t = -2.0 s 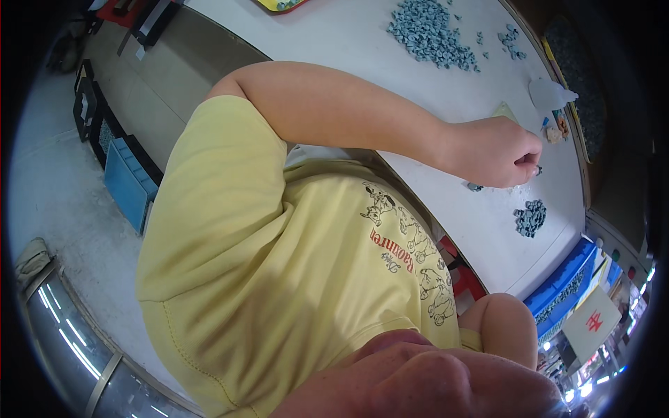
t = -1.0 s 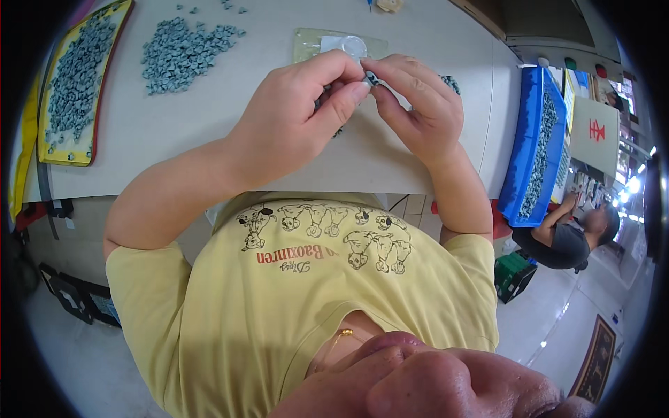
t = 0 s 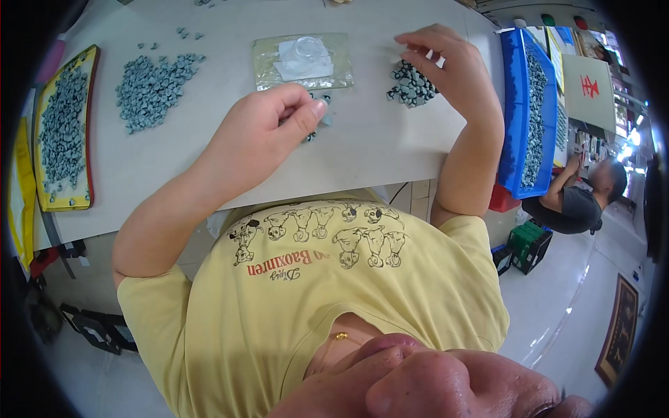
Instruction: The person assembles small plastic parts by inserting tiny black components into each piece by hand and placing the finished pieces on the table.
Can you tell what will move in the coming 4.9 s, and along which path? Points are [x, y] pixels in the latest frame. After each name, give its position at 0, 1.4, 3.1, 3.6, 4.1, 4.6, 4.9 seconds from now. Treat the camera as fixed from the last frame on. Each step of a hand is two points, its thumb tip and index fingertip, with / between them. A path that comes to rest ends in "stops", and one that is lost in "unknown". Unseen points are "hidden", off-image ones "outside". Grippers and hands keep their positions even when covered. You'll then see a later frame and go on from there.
small grey-blue plastic piece: hidden [277, 102] [262, 92] [256, 98] [248, 91] hidden hidden
left hand: [316, 111]/[305, 128] [266, 94]/[286, 103] [239, 77]/[229, 116] [242, 83]/[234, 122] [229, 77]/[239, 115] [274, 111]/[260, 137] [273, 115]/[259, 133]
right hand: [408, 53]/[398, 36] [294, 100]/[284, 89] [275, 95]/[265, 93] [269, 103]/[260, 101] [266, 94]/[256, 85] [375, 54]/[364, 42] [368, 78]/[357, 66]

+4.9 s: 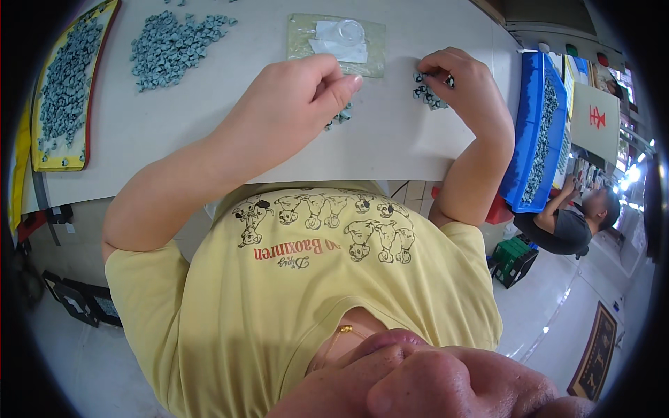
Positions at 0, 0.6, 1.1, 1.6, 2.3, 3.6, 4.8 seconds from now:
small grey-blue plastic piece: hidden [354, 65] [368, 37] [354, 36] [372, 36] [373, 42] hidden
left hand: [350, 89]/[325, 104] [346, 62]/[357, 82] [329, 92]/[351, 83] [335, 91]/[348, 81] [348, 88]/[363, 91] [353, 68]/[366, 65] [353, 67]/[362, 67]
right hand: [431, 78]/[423, 63] [365, 70]/[363, 54] [379, 48]/[378, 40] [373, 51]/[366, 40] [380, 46]/[382, 36] [385, 50]/[385, 40] unknown

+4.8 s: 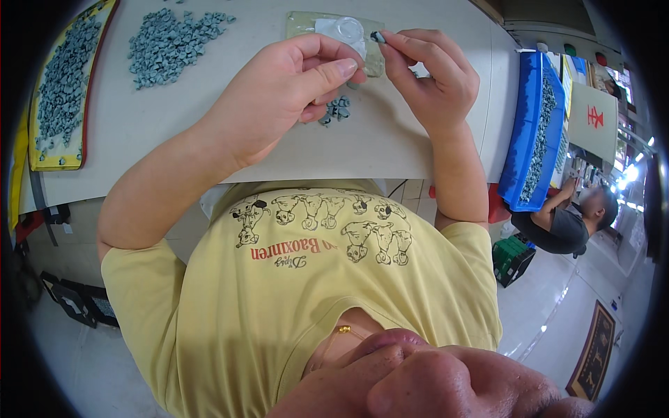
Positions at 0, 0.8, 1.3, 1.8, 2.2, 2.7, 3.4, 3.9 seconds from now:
small grey-blue plastic piece: hidden [385, 44] [368, 59] [359, 61] [357, 65] [362, 47] hidden hidden
small grey-blue mating part: hidden [363, 69] [353, 61] [353, 62] [352, 66] [359, 49] hidden hidden
left hand: [350, 63]/[360, 64] [356, 66]/[362, 63] [347, 45]/[342, 75] [347, 46]/[344, 79] [345, 51]/[345, 83] [349, 52]/[358, 71] [427, 77]/[422, 93] [417, 99]/[414, 111]

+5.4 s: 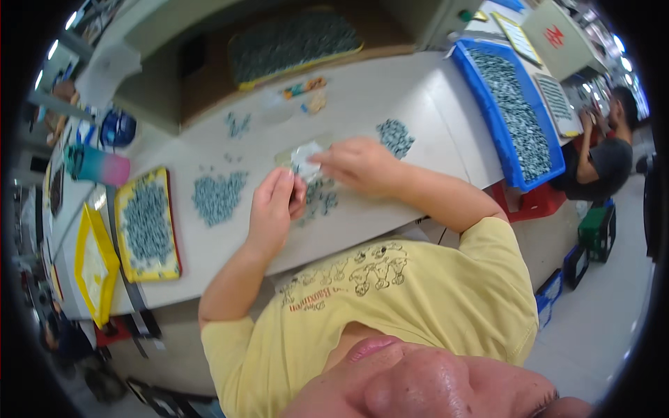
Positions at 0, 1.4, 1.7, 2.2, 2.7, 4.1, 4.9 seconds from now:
left hand: [284, 170]/[295, 186] [310, 187]/[307, 204] [294, 178]/[292, 200] [295, 175]/[295, 199] [305, 183]/[308, 195] [293, 180]/[299, 176] [273, 166]/[282, 181]
right hand: [326, 172]/[312, 159] [353, 119]/[342, 116] [330, 153]/[320, 143] [317, 182]/[304, 169] [359, 137]/[353, 131] [317, 156]/[300, 148] [301, 161]/[298, 157]

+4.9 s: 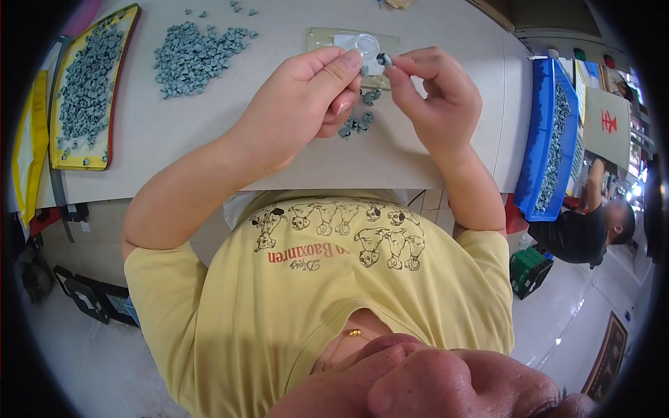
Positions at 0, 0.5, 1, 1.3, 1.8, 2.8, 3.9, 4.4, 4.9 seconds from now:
small grey-blue plastic piece: [384, 60] [371, 72] [377, 75] hidden hidden hidden hidden hidden hidden
small grey-blue plastic piece: hidden hidden hidden hidden hidden [381, 61] [385, 52] [377, 61] [365, 73]
right hand: [391, 71]/[397, 64] [380, 80]/[386, 74] [390, 81]/[388, 67] [451, 72]/[446, 57] [434, 100]/[427, 88] [395, 75]/[393, 64] [392, 62]/[387, 58] [385, 72]/[389, 63] [375, 83]/[377, 75]

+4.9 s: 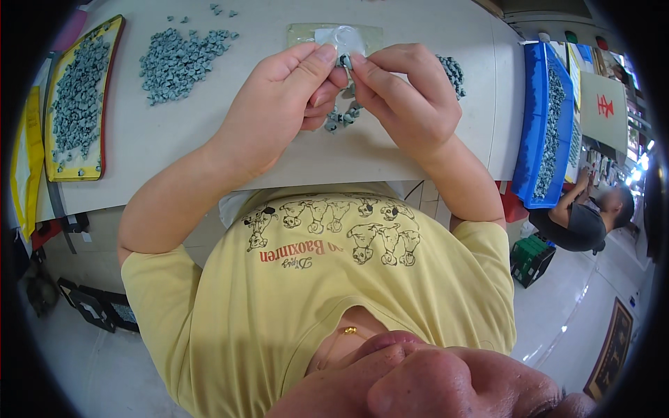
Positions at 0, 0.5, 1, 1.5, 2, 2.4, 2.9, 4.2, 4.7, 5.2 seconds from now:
small grey-blue plastic piece: hidden hidden hidden hidden hidden hidden [345, 75] [356, 41] [369, 42] [354, 55]
left hand: [328, 48]/[339, 84] [329, 48]/[334, 81] [333, 62]/[342, 82] [350, 93]/[333, 107] [341, 90]/[324, 101] [335, 80]/[333, 93] [329, 83]/[327, 91] [333, 56]/[335, 47] [335, 46]/[338, 63] [333, 44]/[329, 83]
right hand: [360, 73]/[359, 63] [354, 72]/[357, 63] [365, 68]/[356, 53] [439, 82]/[430, 68] [405, 91]/[394, 76] [351, 83]/[351, 67] [363, 82]/[359, 72] [375, 58]/[366, 43] [376, 53]/[375, 50] [358, 69]/[361, 60]

